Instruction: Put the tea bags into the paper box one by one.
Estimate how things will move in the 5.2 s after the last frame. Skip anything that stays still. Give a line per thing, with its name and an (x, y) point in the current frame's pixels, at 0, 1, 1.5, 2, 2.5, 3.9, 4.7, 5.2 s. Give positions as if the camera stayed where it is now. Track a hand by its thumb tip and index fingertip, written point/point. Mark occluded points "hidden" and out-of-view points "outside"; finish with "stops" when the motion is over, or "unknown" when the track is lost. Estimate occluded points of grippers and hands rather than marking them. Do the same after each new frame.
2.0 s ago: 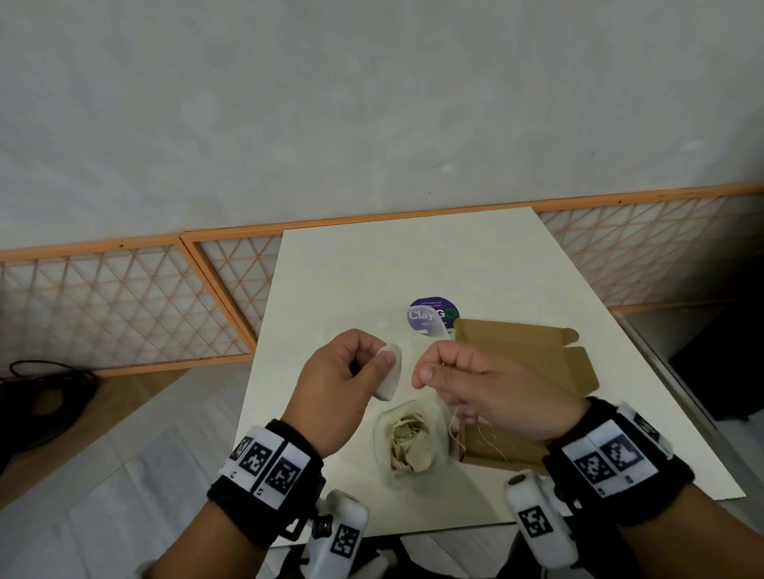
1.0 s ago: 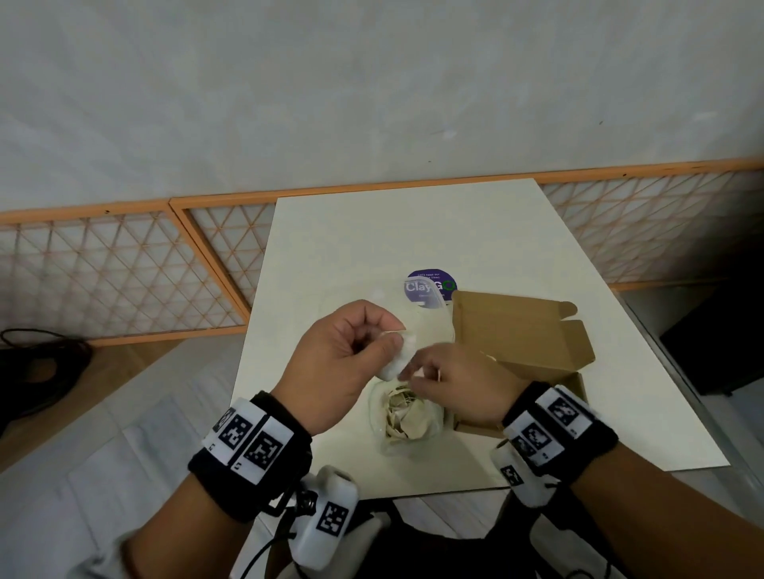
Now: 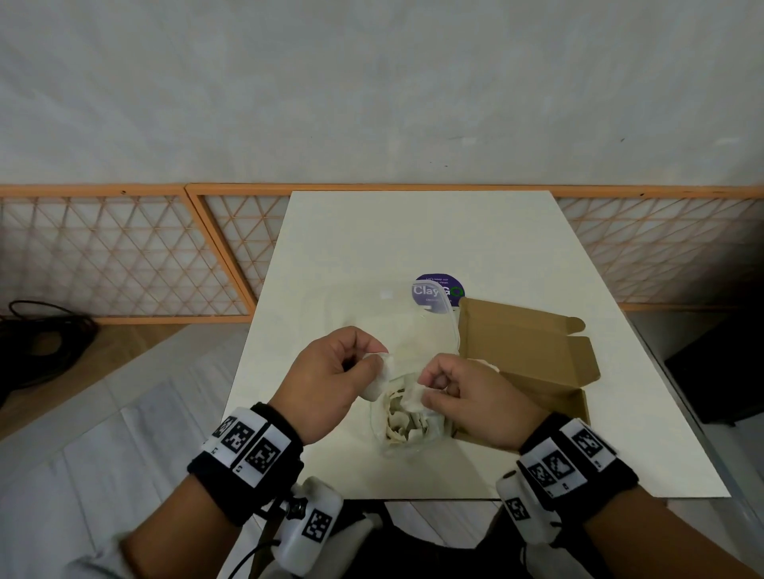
white tea bags with strings: (377, 376) (391, 338) (404, 340) (359, 350) (334, 390) (406, 359) (579, 325) (485, 394)
left hand: (377, 357)/(381, 361) (391, 329)/(397, 327) (405, 325)/(410, 326) (373, 330)/(379, 315) (369, 369)/(375, 371) (406, 341)/(405, 332) (399, 376)/(392, 376) (387, 395)/(379, 398)
right hand: (423, 396)/(419, 386) (436, 319)/(441, 334) (422, 325)/(425, 329) (417, 407)/(430, 393) (432, 385)/(440, 388) (418, 351)/(411, 325) (582, 334)/(574, 330) (488, 393)/(480, 386)

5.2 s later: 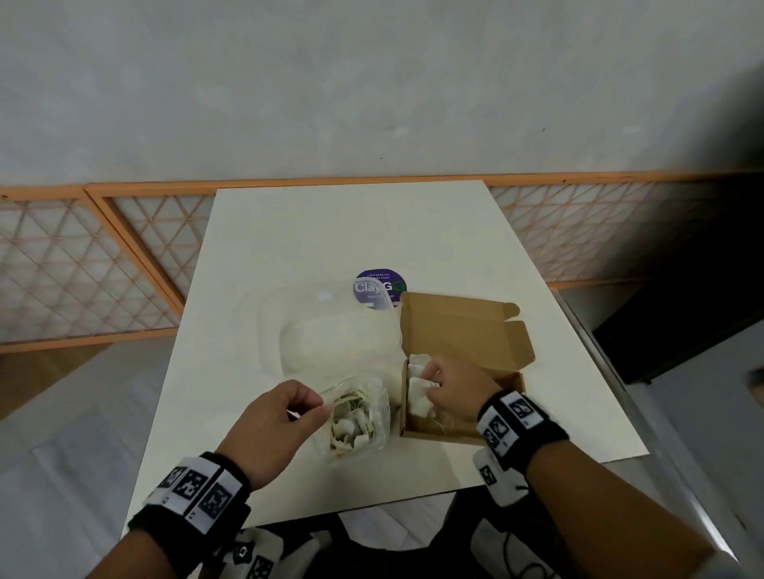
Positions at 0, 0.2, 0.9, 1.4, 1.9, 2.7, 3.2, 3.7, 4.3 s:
white tea bags with strings: (420, 398) (414, 394) (392, 413) stops
white tea bags with strings: hidden hidden hidden hidden (359, 394) (347, 392) (342, 397) (332, 378) (344, 334)
left hand: (326, 405)/(319, 409) (321, 412)/(318, 420) (314, 427)/(328, 419) (308, 418)/(324, 411) (320, 417)/(322, 405) (344, 383)/(337, 400) (343, 373)/(335, 391) (335, 362)/(344, 344) (330, 330)/(339, 328)
right hand: (432, 388)/(424, 382) (428, 380)/(429, 371) (354, 415)/(338, 411) (356, 393)/(371, 404) (368, 356)/(360, 361) (373, 341)/(372, 351) (381, 323)/(363, 311) (367, 342)/(360, 356) (357, 323)/(344, 324)

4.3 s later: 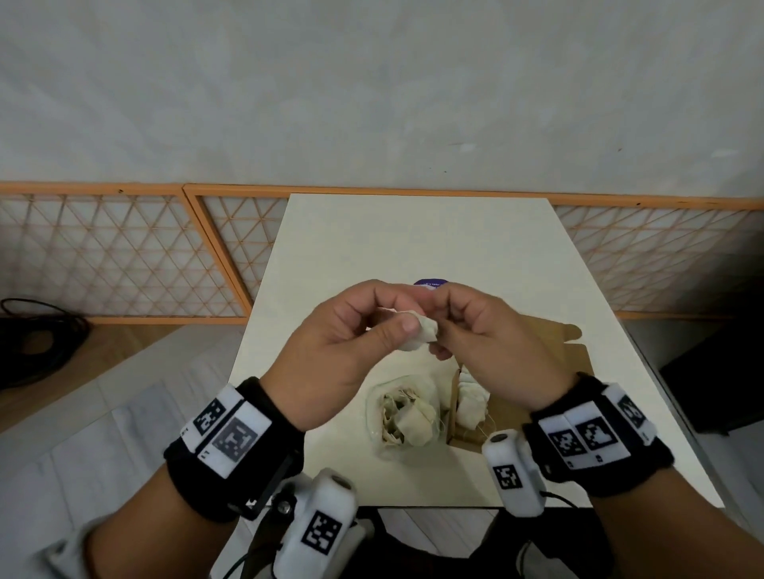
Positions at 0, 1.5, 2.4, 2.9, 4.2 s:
white tea bags with strings: (417, 331) (399, 367) (392, 361) (406, 367) (375, 355)
left hand: (409, 324)/(415, 323) (405, 350)/(409, 357) (394, 346)/(396, 357) (406, 346)/(407, 355) (374, 335)/(383, 339)
right hand: (426, 323)/(415, 322) (414, 343)/(408, 324) (438, 336)/(426, 335) (434, 321)/(424, 321) (443, 419)/(412, 403)

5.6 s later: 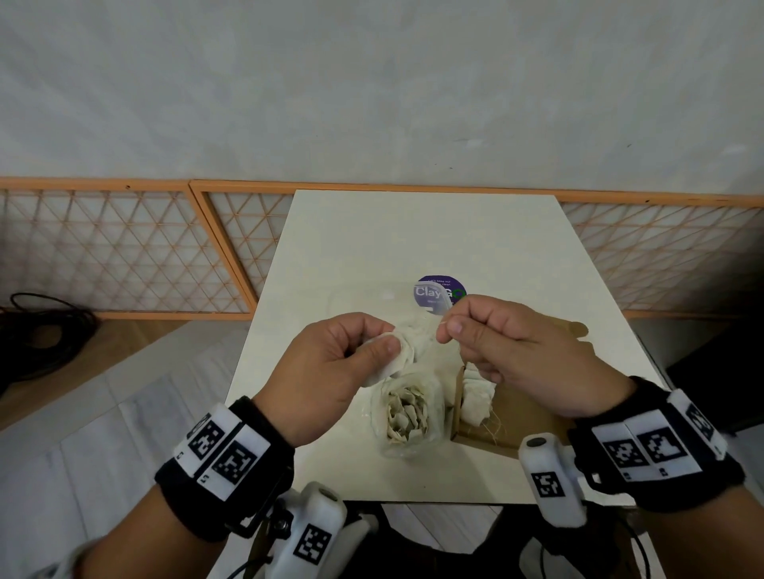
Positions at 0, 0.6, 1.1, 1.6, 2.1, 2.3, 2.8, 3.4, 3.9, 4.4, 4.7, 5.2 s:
white tea bags with strings: (392, 356) (418, 350) (429, 360) (414, 335) (412, 351) (421, 354) (398, 329) (428, 325) (534, 327) (532, 374) (517, 383) (507, 389)
left hand: (393, 338)/(398, 346) (420, 338)/(419, 342) (433, 356)/(437, 356) (411, 318)/(417, 326) (421, 334)/(421, 310) (426, 340)/(427, 334) (398, 306)/(400, 303) (427, 311)/(433, 303) (490, 387)/(484, 365) (406, 400)/(401, 401) (395, 403)/(391, 404) (395, 404)/(391, 407)
right hand: (455, 321)/(443, 342) (461, 298)/(446, 323) (461, 298)/(448, 318) (458, 320)/(444, 343) (500, 254)/(480, 278) (475, 273)/(461, 289) (432, 357)/(423, 350) (443, 318)/(439, 324) (556, 327)/(543, 326) (541, 373)/(542, 381) (523, 378)/(527, 387) (515, 389)/(519, 394)

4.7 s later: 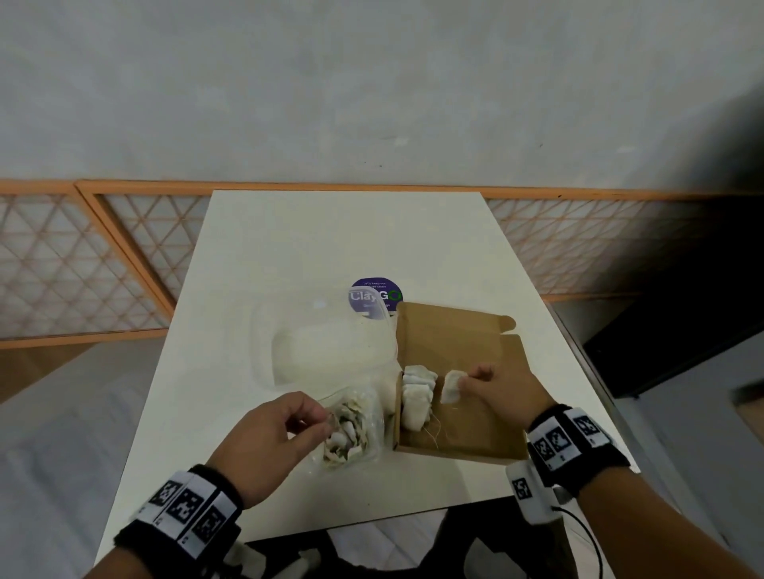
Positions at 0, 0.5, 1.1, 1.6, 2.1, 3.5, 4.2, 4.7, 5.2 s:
left hand: (329, 426)/(324, 428) (329, 427)/(324, 430) (327, 425)/(321, 429) (327, 424)/(323, 427) (326, 426)/(320, 430) (333, 394)/(326, 403) (352, 425)/(351, 415) (341, 388)/(343, 398) (348, 330)/(346, 348)
right hand: (459, 379)/(462, 389) (453, 390)/(456, 395) (458, 379)/(457, 383) (458, 387)/(460, 396) (428, 401)/(431, 416) (353, 431)/(368, 436) (378, 413)/(368, 397) (371, 426)/(367, 402) (354, 428)/(354, 367)

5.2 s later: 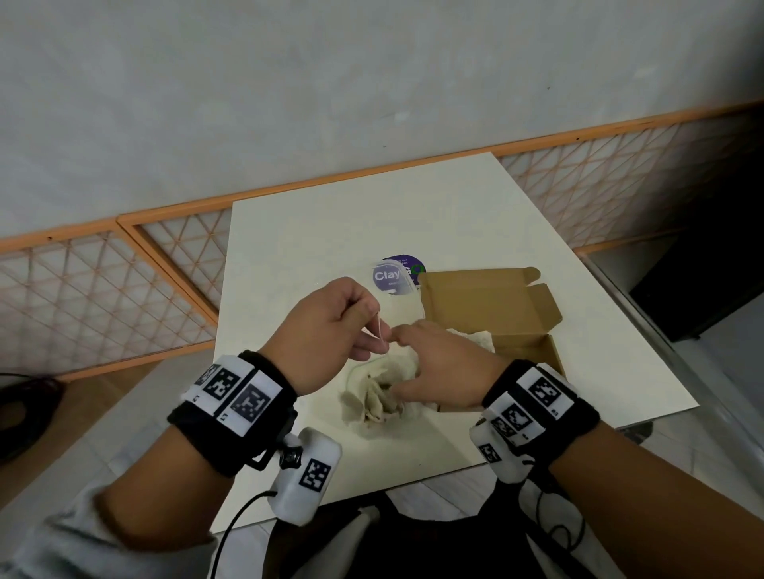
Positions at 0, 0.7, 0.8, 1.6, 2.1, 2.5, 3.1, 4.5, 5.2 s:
white tea bags with strings: (390, 365) (402, 372) (402, 369) (393, 338) (394, 333) (380, 338) (324, 351) (379, 355) (323, 335)
left hand: (368, 300)/(370, 318) (333, 241)/(342, 256) (326, 240)/(334, 252) (390, 330)/(390, 315) (386, 328)/(391, 318) (374, 324)/(380, 325) (309, 330)/(322, 334) (367, 326)/(380, 326) (319, 315)/(321, 321)
right hand: (391, 392)/(384, 338) (411, 364)/(396, 347) (412, 350)/(405, 348) (400, 339)/(398, 301) (396, 337)/(389, 293) (389, 338)/(384, 293) (386, 388)/(362, 383) (392, 319)/(388, 328) (350, 358)/(361, 350)

